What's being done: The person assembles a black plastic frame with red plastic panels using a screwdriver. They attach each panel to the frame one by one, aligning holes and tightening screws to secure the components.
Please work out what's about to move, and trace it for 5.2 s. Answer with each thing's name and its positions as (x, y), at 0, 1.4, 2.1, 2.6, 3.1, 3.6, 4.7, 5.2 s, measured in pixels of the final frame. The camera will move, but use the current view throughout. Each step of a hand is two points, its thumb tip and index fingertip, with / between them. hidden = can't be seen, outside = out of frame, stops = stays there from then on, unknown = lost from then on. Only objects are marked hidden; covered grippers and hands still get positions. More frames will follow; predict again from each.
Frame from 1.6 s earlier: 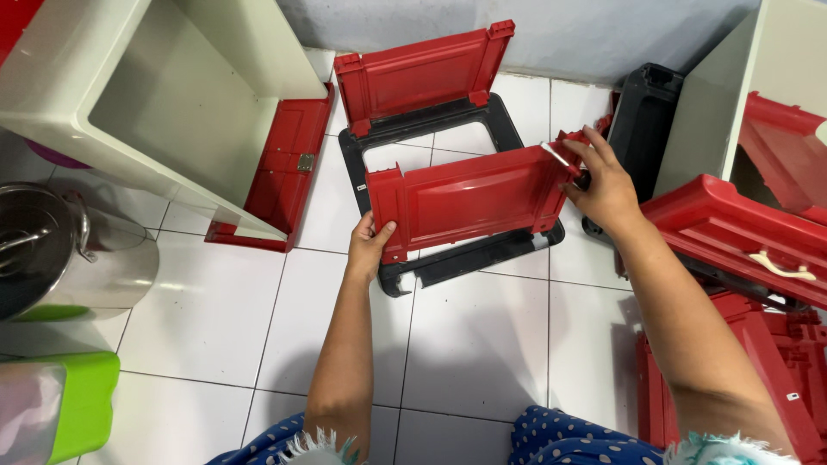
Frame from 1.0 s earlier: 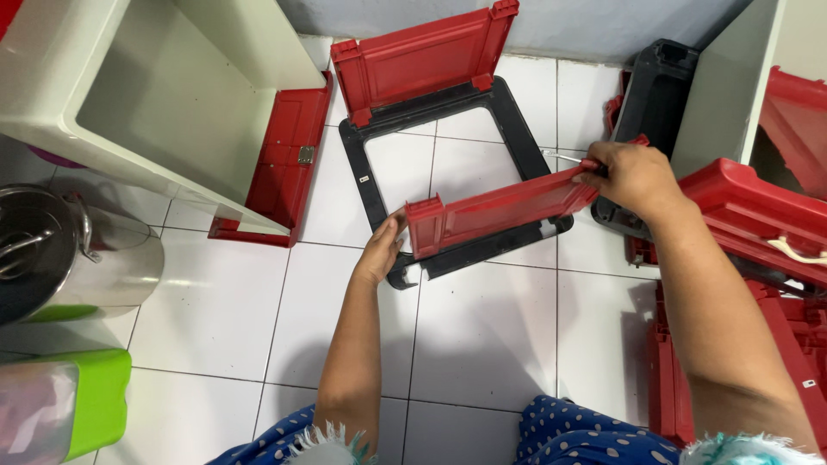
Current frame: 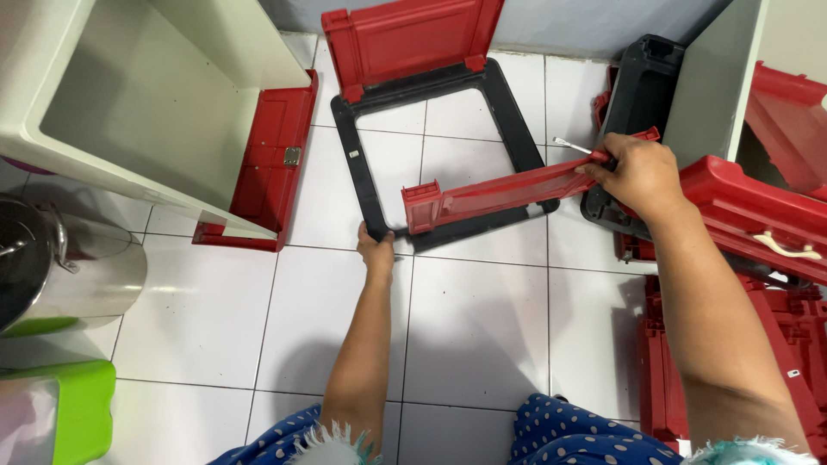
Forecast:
red plastic panel: (510, 192) (467, 200) (465, 200) (466, 199) (467, 200) (466, 199) (470, 199) (458, 200)
black plastic frame: (442, 155) (434, 137) stops
red plastic panel: (413, 36) (421, 18) stops
screwdriver with red and black handle: (597, 155) (542, 174) (539, 174) (541, 171) (541, 174) (540, 174) (612, 109) (438, 151)
left hand: (393, 233)/(363, 221) (380, 218)/(373, 198) (380, 216)/(372, 196) (381, 217)/(373, 199) (381, 218)/(374, 199) (381, 219)/(375, 200) (384, 205)/(376, 186) (385, 205)/(372, 189)
right hand: (583, 170)/(604, 162) (530, 184)/(548, 177) (526, 183)/(545, 176) (528, 183)/(547, 175) (529, 185)/(548, 176) (528, 183)/(547, 177) (619, 89)/(598, 101) (423, 150)/(419, 156)

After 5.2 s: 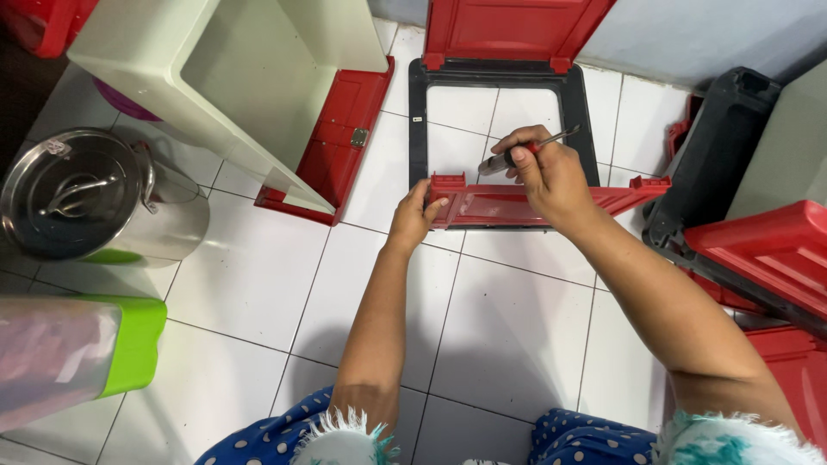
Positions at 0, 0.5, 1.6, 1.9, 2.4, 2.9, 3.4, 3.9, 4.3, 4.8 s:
red plastic panel: (519, 205) (514, 206) (536, 210) (531, 208) (541, 206) (542, 206) (531, 202) (538, 194) (529, 199) (536, 197)
screwdriver with red and black handle: (525, 151) (516, 123) (469, 168) (510, 153) (486, 164) (484, 164) (597, 133) (780, 138) (780, 148) outside
left hand: (446, 199)/(435, 182) (446, 203)/(438, 186) (449, 204)/(439, 185) (448, 202)/(439, 186) (451, 205)/(440, 190) (449, 203)/(438, 189) (460, 207)/(441, 176) (561, 205)/(562, 163) (526, 193)/(527, 187) (536, 193)/(530, 188)
right hand: (511, 147)/(502, 153) (491, 126)/(486, 122) (454, 162)/(455, 168) (508, 146)/(493, 151) (469, 158)/(465, 160) (466, 160)/(468, 166) (584, 126)/(577, 133) (798, 117)/(780, 124) (790, 130)/(766, 139) outside

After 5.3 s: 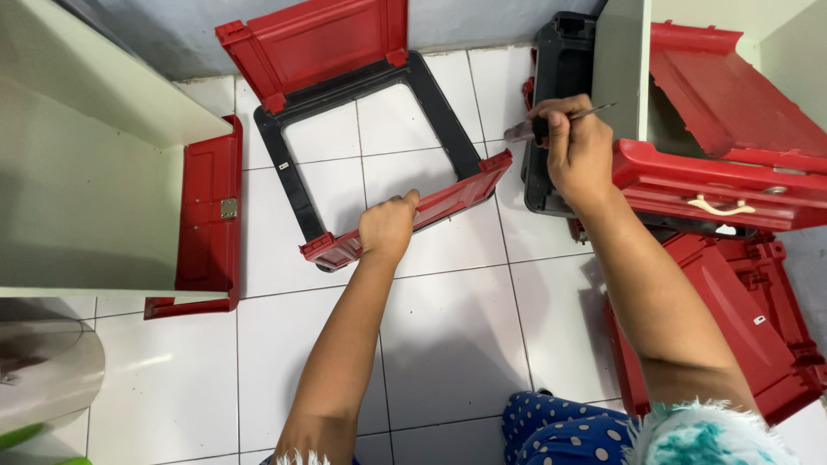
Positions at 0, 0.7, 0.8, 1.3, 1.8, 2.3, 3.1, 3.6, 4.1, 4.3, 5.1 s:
red plastic panel: (413, 216) (405, 220) (402, 222) (395, 229) (397, 227) (395, 227) (396, 228) (355, 244) (290, 225) (289, 223) (267, 198)
black plastic frame: (370, 155) (364, 158) (369, 157) (375, 159) (375, 161) (371, 162) (371, 162) (372, 174) (358, 171) (357, 167) (374, 170)
red plastic panel: (323, 45) (320, 44) (327, 41) (346, 44) (350, 46) (346, 44) (346, 44) (378, 54) (402, 61) (403, 59) (462, 92)
screwdriver with red and black handle: (556, 123) (515, 160) (515, 161) (514, 180) (520, 182) (516, 180) (520, 175) (478, 220) (408, 240) (423, 238) (554, 113)
left hand: (411, 211)/(408, 207) (404, 212)/(413, 207) (405, 212)/(414, 209) (400, 214)/(400, 215) (395, 215)/(400, 216) (398, 217)/(399, 216) (395, 217)/(397, 219) (350, 237)/(358, 229) (296, 209)/(252, 195) (350, 213)/(294, 210) (292, 233)/(260, 184)
right hand: (555, 110)/(547, 116) (498, 163)/(501, 157) (496, 170)/(501, 169) (495, 189)/(508, 196) (509, 207)/(503, 183) (506, 208)/(509, 195) (513, 206)/(503, 193) (475, 252)/(465, 240) (387, 254)/(382, 236) (410, 235)/(405, 233) (536, 119)/(537, 106)

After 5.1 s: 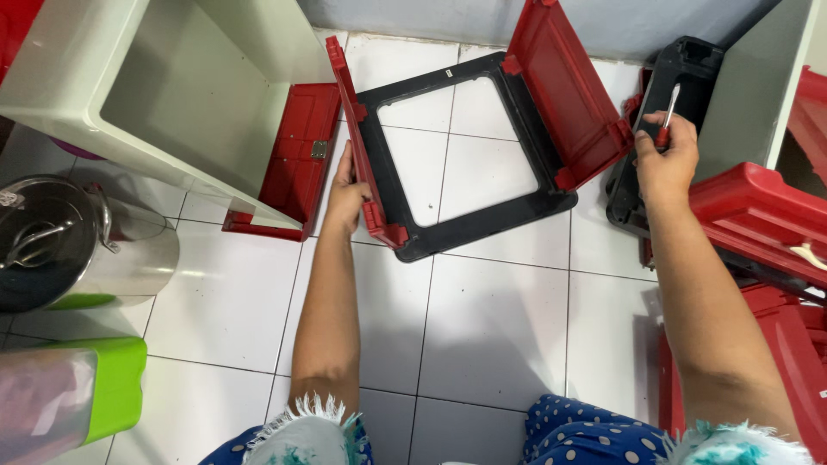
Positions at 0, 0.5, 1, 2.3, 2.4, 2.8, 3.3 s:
red plastic panel: (362, 155) (350, 140) (368, 118) (380, 117) (380, 113) (401, 120) (401, 120)
black plastic frame: (457, 152) (453, 160) (462, 156) (470, 157) (473, 154) stops
red plastic panel: (569, 93) (565, 118) (577, 129) (585, 135) (587, 133) (602, 127) (602, 127)
screwdriver with red and black handle: (664, 132) (627, 164) (622, 184) (623, 188) (626, 185) (639, 186) outside
left hand: (369, 195)/(349, 142) (364, 199)/(340, 153) (370, 161)/(350, 135) (366, 148)/(357, 129) (364, 147)/(356, 128) (399, 142)/(389, 103) (635, 293)/(665, 282)
right hand: (642, 134)/(647, 121) (603, 160)/(608, 146) (596, 179)/(600, 177) (596, 176)/(604, 168) (599, 174)/(607, 166) (613, 192)/(633, 164) outside

